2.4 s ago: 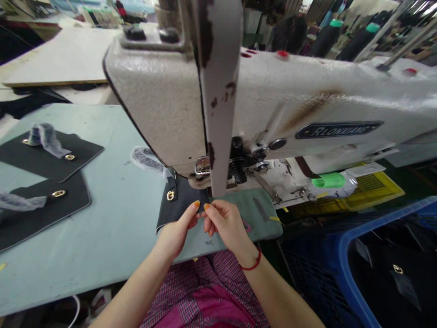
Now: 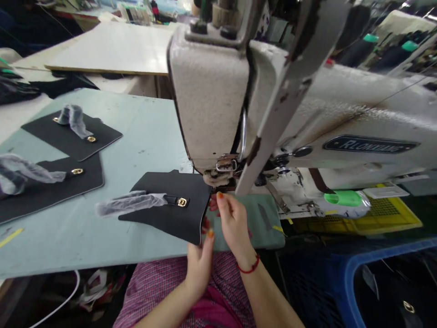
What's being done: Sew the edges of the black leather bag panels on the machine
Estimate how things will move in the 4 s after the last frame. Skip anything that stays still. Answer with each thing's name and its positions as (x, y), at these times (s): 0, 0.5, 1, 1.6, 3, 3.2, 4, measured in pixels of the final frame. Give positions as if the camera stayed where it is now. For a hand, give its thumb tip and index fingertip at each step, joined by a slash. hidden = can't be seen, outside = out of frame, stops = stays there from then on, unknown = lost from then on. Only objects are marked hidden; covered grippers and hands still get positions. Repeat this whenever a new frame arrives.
black leather bag panel with wrapped handle: (169, 204) (172, 202) (155, 213) (161, 209) (155, 193) (157, 191) (146, 190)
right hand: (219, 196)/(216, 209) (204, 193)/(211, 212) (211, 193)/(220, 209) (214, 222)/(215, 237) (211, 189)/(204, 207) (209, 183)/(201, 200) (211, 183)/(203, 198)

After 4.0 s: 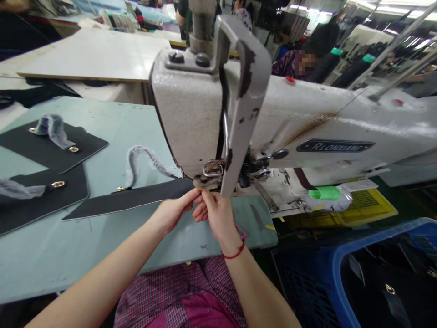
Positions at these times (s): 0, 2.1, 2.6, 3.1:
black leather bag panel with wrapped handle: (137, 198) (153, 251) (175, 208) (148, 249)
left hand: (199, 189)/(200, 196) (197, 186)/(205, 194) (184, 207)/(188, 198) (198, 183)/(192, 169)
right hand: (203, 187)/(195, 202) (210, 220)/(205, 240) (200, 197)/(186, 204) (192, 194)/(193, 213)

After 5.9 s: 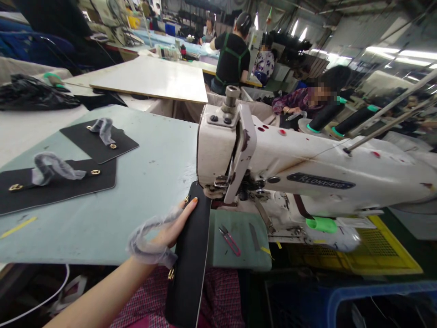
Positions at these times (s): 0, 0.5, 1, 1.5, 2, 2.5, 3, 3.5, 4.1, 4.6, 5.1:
black leather bag panel with wrapped handle: (190, 251) (173, 257) (150, 265) (203, 160) stops
black leather bag panel with wrapped handle: (56, 185) (56, 185) (56, 185) (60, 175) (121, 229) (151, 254) (157, 229) (166, 220) (168, 213) (192, 180) (193, 187)

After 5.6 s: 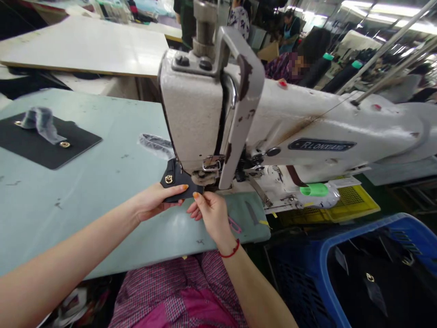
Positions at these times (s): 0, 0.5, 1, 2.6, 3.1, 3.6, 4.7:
black leather bag panel with wrapped handle: (186, 145) (186, 145) (186, 145) (186, 145) (186, 145) (156, 128) hidden
black leather bag panel with wrapped handle: (179, 177) (175, 174) (171, 169) (148, 209) (148, 209) (148, 209) (144, 207)
pink thread snips: (234, 224) (234, 224) (234, 224) (228, 222) (237, 223) (206, 214) (237, 223)
right hand: (196, 191)/(191, 209) (194, 190)/(186, 208) (192, 187)/(181, 202) (227, 221)/(226, 216) (242, 224)/(236, 223) (202, 216)/(202, 218) (205, 205)/(199, 209)

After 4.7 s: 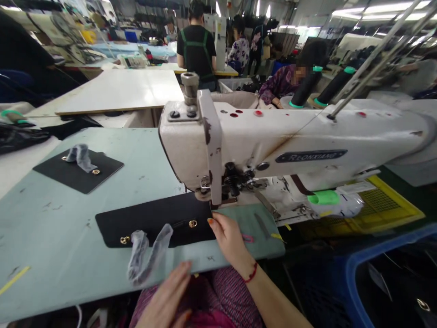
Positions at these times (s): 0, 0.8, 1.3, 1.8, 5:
black leather bag panel with wrapped handle: (157, 223) (144, 234) (146, 229) (145, 220) (176, 206)
left hand: (177, 291)/(180, 263) (183, 231)/(187, 218) (185, 224)/(187, 212) unknown
right hand: (212, 219)/(207, 223) (208, 216)/(214, 233) (207, 210)/(215, 226) (207, 224)/(205, 237) (206, 202)/(202, 218)

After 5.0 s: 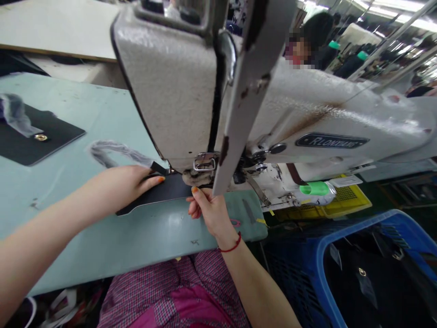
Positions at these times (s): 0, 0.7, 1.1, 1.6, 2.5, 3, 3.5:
black leather bag panel with wrapped handle: (157, 190) (138, 193) (137, 194) (134, 191) (149, 229) (153, 231) (143, 249)
right hand: (194, 186)/(188, 204) (193, 191)/(193, 205) (195, 210)/(193, 222) (190, 233)/(188, 245) (197, 229)/(194, 235) (193, 193)/(181, 201) (184, 190)/(187, 208)

